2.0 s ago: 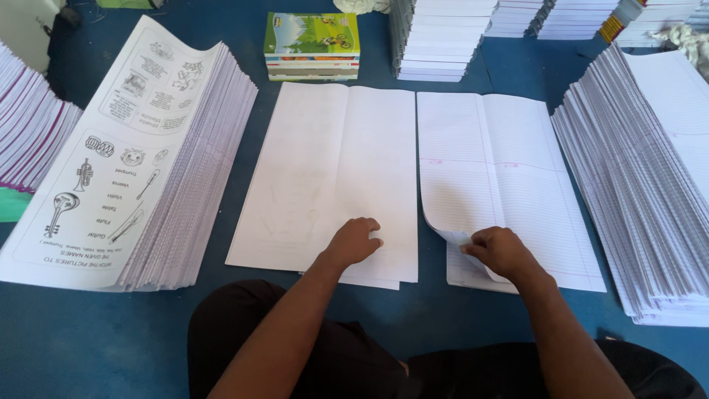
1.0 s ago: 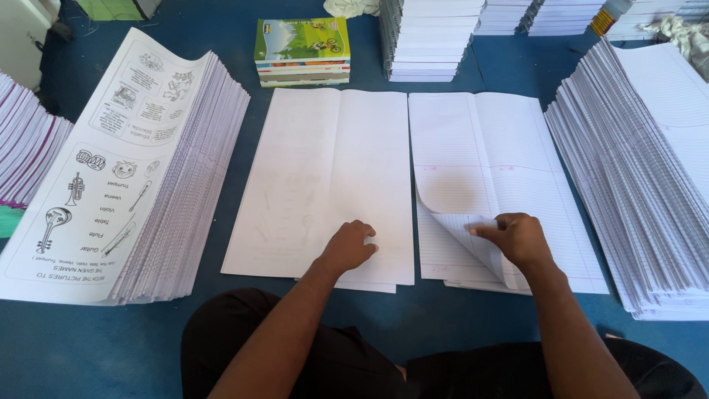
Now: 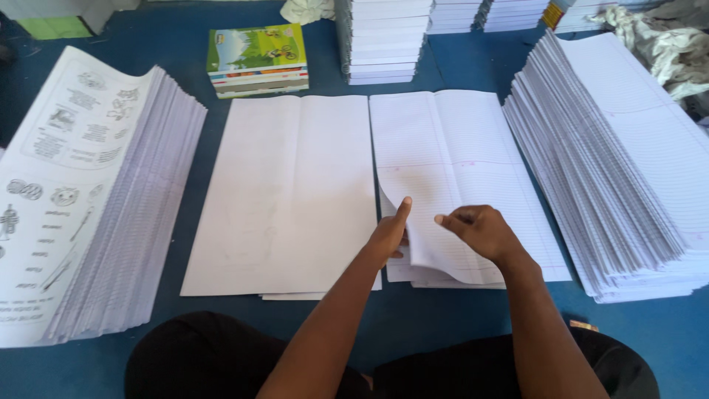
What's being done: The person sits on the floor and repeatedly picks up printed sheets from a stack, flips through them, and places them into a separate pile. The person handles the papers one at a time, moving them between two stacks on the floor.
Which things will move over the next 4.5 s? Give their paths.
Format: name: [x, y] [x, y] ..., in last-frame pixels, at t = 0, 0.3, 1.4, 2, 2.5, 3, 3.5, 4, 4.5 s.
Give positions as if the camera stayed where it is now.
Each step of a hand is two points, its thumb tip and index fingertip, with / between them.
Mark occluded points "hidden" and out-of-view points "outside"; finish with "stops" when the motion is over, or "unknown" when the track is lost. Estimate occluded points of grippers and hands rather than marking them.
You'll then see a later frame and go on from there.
ruled paper sheet: [460, 183] [458, 185] [464, 183] [462, 182] [451, 179] [426, 186] [424, 185] [424, 184] [431, 182]
folded bundle of ruled pages: [642, 127] [642, 127] [646, 122] [631, 114] [595, 88] [497, 128] [482, 167] [486, 173] [485, 179]
left hand: [408, 204]/[409, 229] [410, 224]/[407, 231] [411, 224]/[403, 228] [405, 216]/[399, 220] [381, 204]/[374, 207] [374, 211]/[367, 215] [373, 212]/[369, 217] [375, 212]/[370, 215] [389, 202]/[391, 209]
right hand: [439, 221]/[454, 227] [501, 177]/[512, 166] [634, 174]/[647, 183] [636, 155]/[644, 162] [608, 87]/[622, 64] [524, 133]/[536, 117] [505, 175]/[513, 166] [506, 178]/[517, 170] [512, 190]/[525, 186]

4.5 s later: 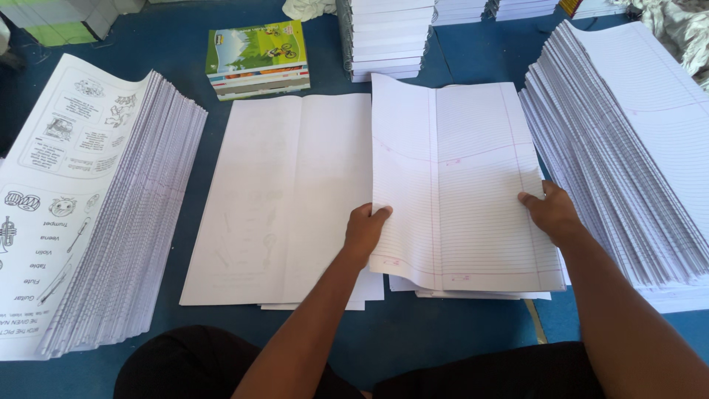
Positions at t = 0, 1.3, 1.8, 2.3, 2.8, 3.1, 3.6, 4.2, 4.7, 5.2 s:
ruled paper sheet: [434, 186] [478, 188] [476, 189] [477, 183] [476, 183] [474, 185] [450, 172] [369, 185] [334, 199] [335, 201]
left hand: [389, 208]/[392, 216] [490, 225]/[493, 231] [426, 236]/[416, 228] [440, 240]/[437, 240] [441, 238]/[439, 239] [435, 239]/[432, 238] [374, 230]/[371, 233] [230, 233]/[222, 235] [209, 257]/[192, 256] [195, 254]/[186, 252]
right hand: [521, 195]/[536, 190] [520, 181]/[517, 201] [512, 208]/[515, 208] [510, 203]/[515, 206] [513, 197]/[525, 207] [502, 206]/[511, 207] [480, 193]/[485, 183] [398, 208]/[400, 195] [360, 221]/[366, 210] [364, 228]/[370, 218]

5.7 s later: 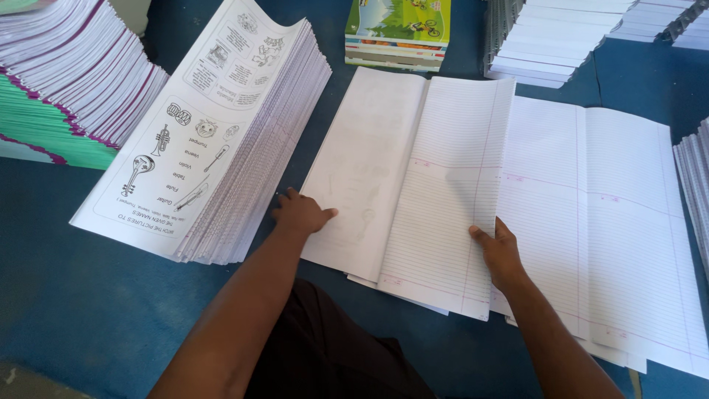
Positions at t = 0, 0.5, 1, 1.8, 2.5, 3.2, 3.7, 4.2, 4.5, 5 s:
ruled paper sheet: [448, 192] [450, 194] [449, 193] [447, 192] [445, 194] [445, 192] [443, 193] [450, 190] [460, 189] [475, 194]
sheet printed with instrument pictures: [379, 181] [380, 180] [379, 180] [377, 178] [376, 177] [374, 174] [375, 168] [396, 163] [421, 172] [448, 179]
left hand: [337, 214]/[304, 201] [370, 227]/[332, 196] [373, 233]/[326, 193] [347, 218]/[309, 186] [342, 193]/[321, 182] [324, 182]/[309, 173] [341, 176]/[332, 189] [389, 171]/[391, 179] [421, 189]/[418, 195] [454, 213]/[437, 225]
right hand: [473, 228]/[479, 219] [475, 229]/[480, 219] [473, 228]/[479, 219] [473, 228]/[478, 219] [471, 227]/[477, 219] [471, 224]/[475, 217] [468, 217]/[473, 209] [465, 218]/[472, 209] [466, 218]/[471, 210] [481, 208]/[475, 213]

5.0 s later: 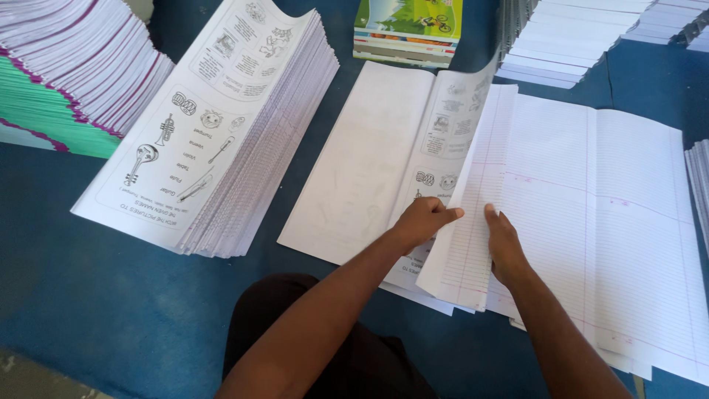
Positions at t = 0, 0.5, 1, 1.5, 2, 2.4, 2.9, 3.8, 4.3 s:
sheet printed with instrument pictures: [454, 177] [457, 188] [454, 188] [458, 190] [464, 189] [466, 190] [486, 133] [547, 95] [525, 99]
left hand: [462, 213]/[444, 224] [443, 202]/[440, 211] [400, 202]/[395, 207] [422, 200]/[421, 202] [426, 204]/[426, 207] [427, 211]/[427, 213] [425, 149]/[427, 145] [456, 138]/[464, 128] [426, 151]/[427, 138]
right hand: [489, 208]/[482, 213] [473, 223]/[472, 215] [481, 223]/[480, 215] [489, 219]/[486, 216] [512, 208]/[498, 217] [498, 221]/[499, 211] [515, 198]/[509, 188] [541, 171]/[559, 143] [521, 182]/[528, 158]

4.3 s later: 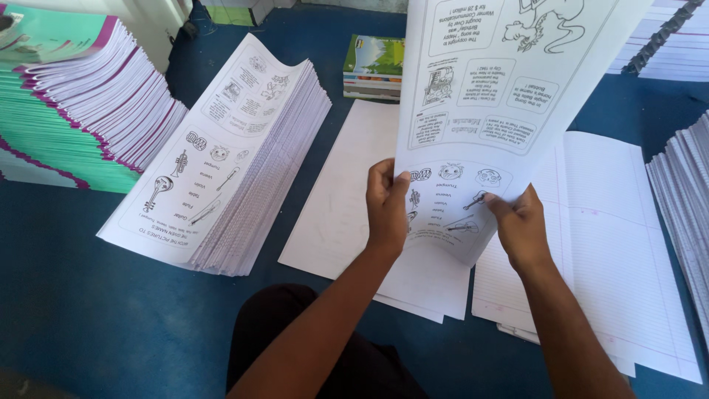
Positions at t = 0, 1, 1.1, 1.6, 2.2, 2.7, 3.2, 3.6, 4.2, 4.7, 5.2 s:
sheet printed with instrument pictures: [482, 127] [488, 124] [485, 119] [381, 80] [232, 134] [227, 156] [231, 157] [231, 160] [222, 151] stops
left hand: [405, 174]/[405, 164] [410, 183]/[415, 184] [405, 172]/[410, 173] [304, 83]/[302, 79] [161, 135]/[161, 132] [172, 152]/[168, 151] [179, 154]/[173, 149] [183, 158]/[176, 149] [286, 143]/[276, 115] [403, 228]/[395, 209] [418, 260]/[408, 243]
right hand: [489, 197]/[493, 177] [495, 209]/[495, 197] [492, 205]/[493, 195] [387, 153]/[384, 145] [237, 168]/[238, 164] [231, 177]/[246, 170] [230, 183]/[260, 162] [231, 185]/[264, 163] [361, 189]/[378, 168] [468, 260]/[478, 239] [477, 277]/[486, 258]

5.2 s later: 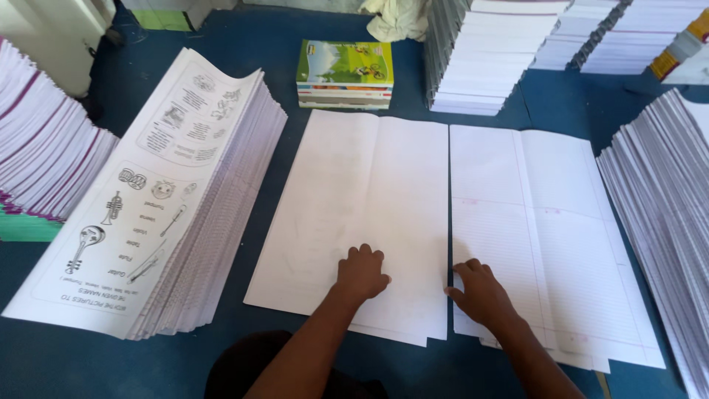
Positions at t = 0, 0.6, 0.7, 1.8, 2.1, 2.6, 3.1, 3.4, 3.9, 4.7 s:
ruled paper sheet: [537, 233] [535, 233] [534, 232] [533, 231] [533, 231] [532, 228] [537, 231] [530, 225] [519, 234] [508, 233]
folded bundle of ruled pages: [698, 133] [698, 133] [698, 133] [698, 133] [698, 133] [698, 133] [698, 133] [698, 133] outside outside
left hand: [388, 281]/[377, 263] [383, 287]/[378, 261] [382, 287]/[378, 260] [382, 288]/[378, 260] [382, 288]/[378, 259] [392, 275]/[386, 261] [507, 245]/[493, 258] [488, 241]/[475, 246] [462, 254]/[456, 259] [456, 256]/[453, 255]
right hand: [450, 292]/[457, 269] [468, 337]/[462, 307] [469, 340]/[463, 312] [465, 300]/[476, 308] [484, 296]/[490, 301] [496, 284]/[508, 291] [527, 277]/[537, 286] [689, 231]/outside outside outside

